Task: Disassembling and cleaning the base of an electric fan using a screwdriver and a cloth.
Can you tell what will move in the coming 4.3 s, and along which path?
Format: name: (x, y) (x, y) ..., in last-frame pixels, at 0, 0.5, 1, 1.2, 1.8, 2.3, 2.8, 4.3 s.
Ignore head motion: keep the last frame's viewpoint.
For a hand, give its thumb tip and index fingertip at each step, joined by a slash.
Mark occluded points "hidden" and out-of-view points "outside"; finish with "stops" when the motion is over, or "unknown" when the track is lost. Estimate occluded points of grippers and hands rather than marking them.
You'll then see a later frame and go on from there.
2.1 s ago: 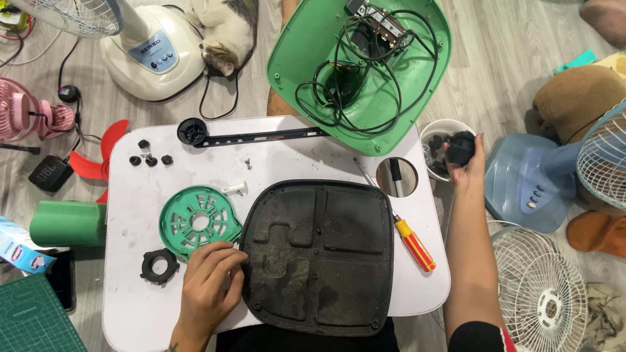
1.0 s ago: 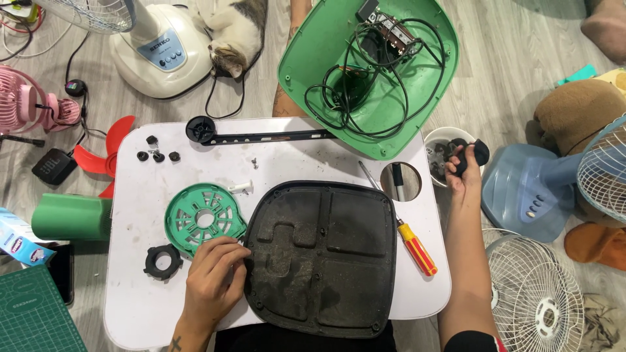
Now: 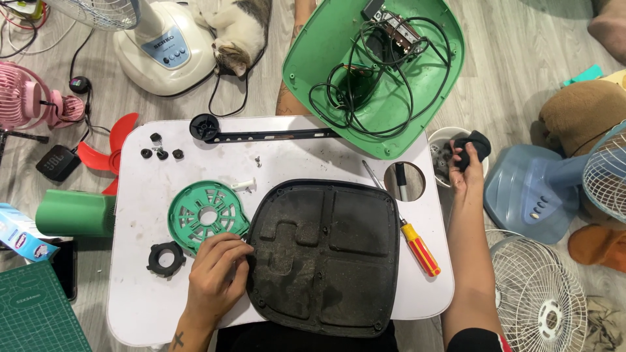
black cloth: (471, 149) (478, 147) (488, 143) (488, 145) (482, 142) (478, 144) (488, 143) (471, 151)
right hand: (471, 143)/(465, 141) (479, 141)/(472, 136) (489, 131)/(478, 146) (490, 136)/(481, 143) (481, 134)/(474, 142) (474, 136)/(470, 137) (500, 128)/(484, 138) (493, 132)/(481, 138)

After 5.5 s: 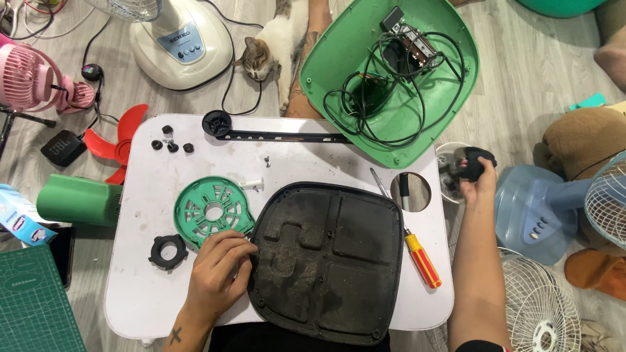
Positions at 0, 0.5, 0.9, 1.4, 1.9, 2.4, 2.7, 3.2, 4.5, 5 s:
black cloth: (475, 163) (483, 168) (482, 168) (480, 169) (480, 169) (480, 169) (483, 170) (481, 172) (504, 173) (507, 175)
left hand: (249, 258)/(254, 250) (250, 258)/(254, 250) (250, 258)/(254, 250) (250, 259)/(254, 251) (251, 258)/(255, 251) (251, 257)/(255, 249) (250, 258)/(254, 251) (270, 168)/(273, 118) (271, 245)/(282, 234) (286, 131)/(269, 63)
right hand: (484, 157)/(478, 153) (507, 162)/(482, 153) (504, 163)/(483, 154) (502, 163)/(481, 155) (502, 164)/(482, 156) (502, 164)/(483, 156) (505, 165)/(485, 155) (506, 167)/(485, 157) (524, 161)/(505, 159) (538, 172)/(512, 164)

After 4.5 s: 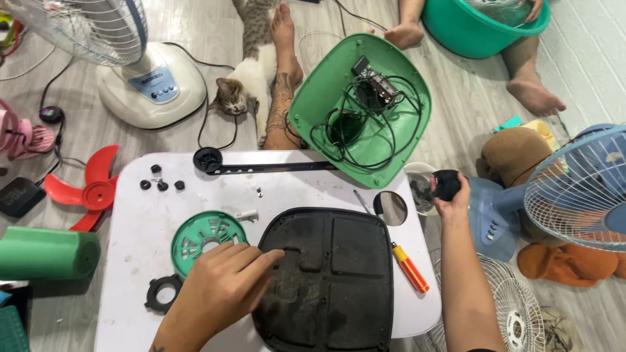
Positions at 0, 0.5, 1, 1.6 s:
black cloth: (446, 184) (449, 186) (460, 187) (474, 180)
left hand: (266, 267)/(276, 254) (273, 158)/(254, 99) (285, 229)/(289, 204) (271, 222)/(279, 215)
right hand: (459, 173)/(445, 172) (471, 181)/(451, 176) (478, 179)/(468, 181) (504, 160)/(482, 168)

